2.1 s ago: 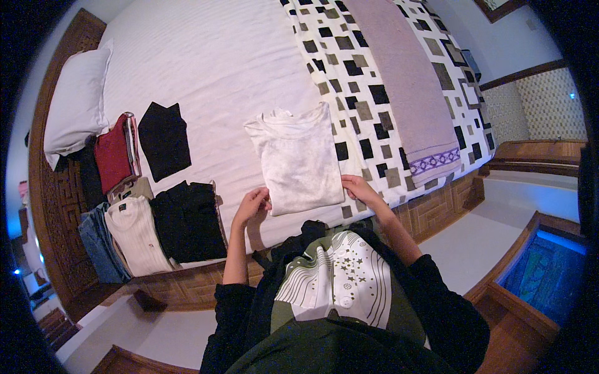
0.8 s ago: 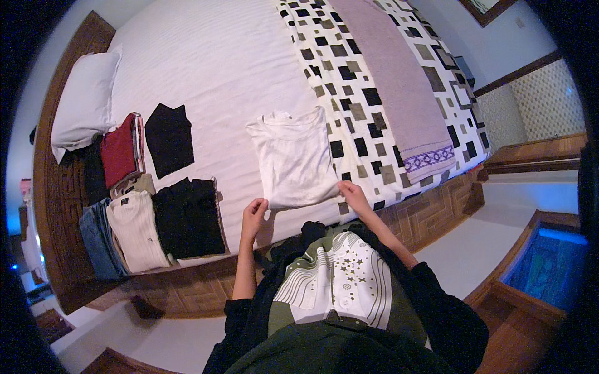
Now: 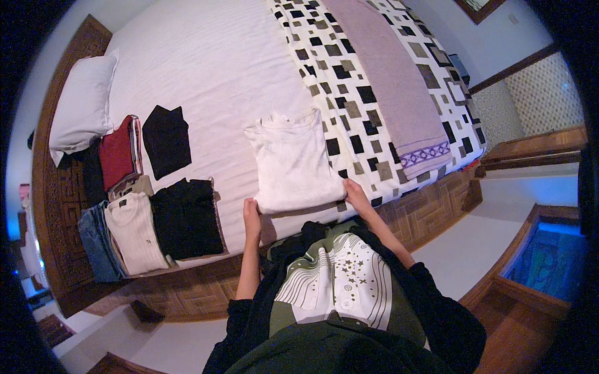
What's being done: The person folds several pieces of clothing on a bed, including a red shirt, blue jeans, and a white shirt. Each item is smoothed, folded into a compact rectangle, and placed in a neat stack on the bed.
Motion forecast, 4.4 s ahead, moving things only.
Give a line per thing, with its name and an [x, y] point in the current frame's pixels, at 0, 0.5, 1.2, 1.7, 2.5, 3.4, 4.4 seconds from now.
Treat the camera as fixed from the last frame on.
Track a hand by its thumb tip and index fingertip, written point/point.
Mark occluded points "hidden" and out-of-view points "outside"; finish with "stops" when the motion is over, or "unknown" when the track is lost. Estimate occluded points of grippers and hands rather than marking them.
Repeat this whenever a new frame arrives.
left hand: [255, 201]/[257, 202] [251, 148]/[248, 148] [249, 143]/[246, 149] [257, 156]/[252, 167] [247, 144]/[244, 144] [263, 183]/[266, 184] [274, 191]/[270, 194]
right hand: [344, 182]/[340, 185] [319, 139]/[322, 138] [324, 136]/[331, 128] [325, 154]/[328, 156] [320, 131]/[320, 133] [333, 168]/[330, 171] [322, 182]/[333, 176]

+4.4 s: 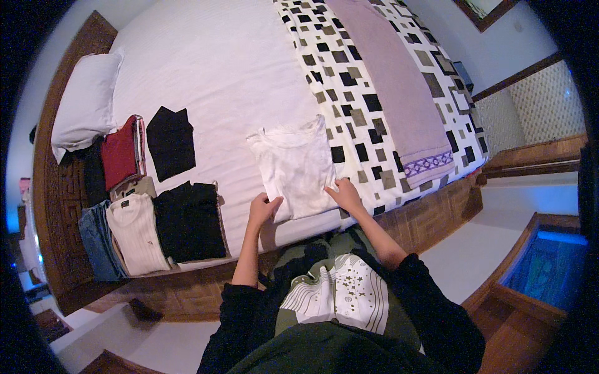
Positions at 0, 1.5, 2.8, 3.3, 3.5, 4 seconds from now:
white T-shirt: [298, 170] [132, 241] [130, 148] [130, 152] stops
left hand: [278, 197]/[274, 200] [106, 252]/[115, 239] [111, 154]/[113, 154] [120, 177]/[119, 174] stops
right hand: [326, 188]/[337, 183] [136, 216]/[144, 211] [141, 138]/[148, 138] [147, 164]/[153, 165] [150, 167]/[155, 166] [159, 168]/[162, 162]

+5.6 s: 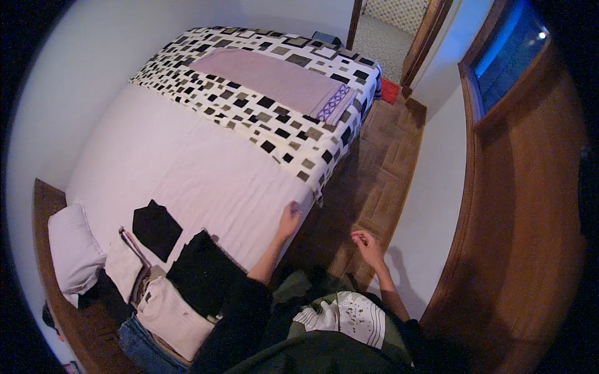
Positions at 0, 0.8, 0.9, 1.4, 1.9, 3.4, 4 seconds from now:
lilac towel with purple patterned border: [276, 81] [276, 81] [276, 81] [274, 89] [281, 84] [298, 121] [326, 111]
left hand: [300, 213]/[294, 203] [315, 195]/[312, 200] [316, 200]/[314, 205] [320, 141]/[312, 142] [311, 105]/[311, 112] [308, 139]/[302, 146] [346, 140]/[342, 146]
right hand: [356, 237]/[354, 235] [339, 166]/[335, 167] [334, 166]/[330, 167] [343, 104]/[345, 93] [344, 78]/[339, 83] [345, 115]/[346, 113] [372, 91]/[363, 94]

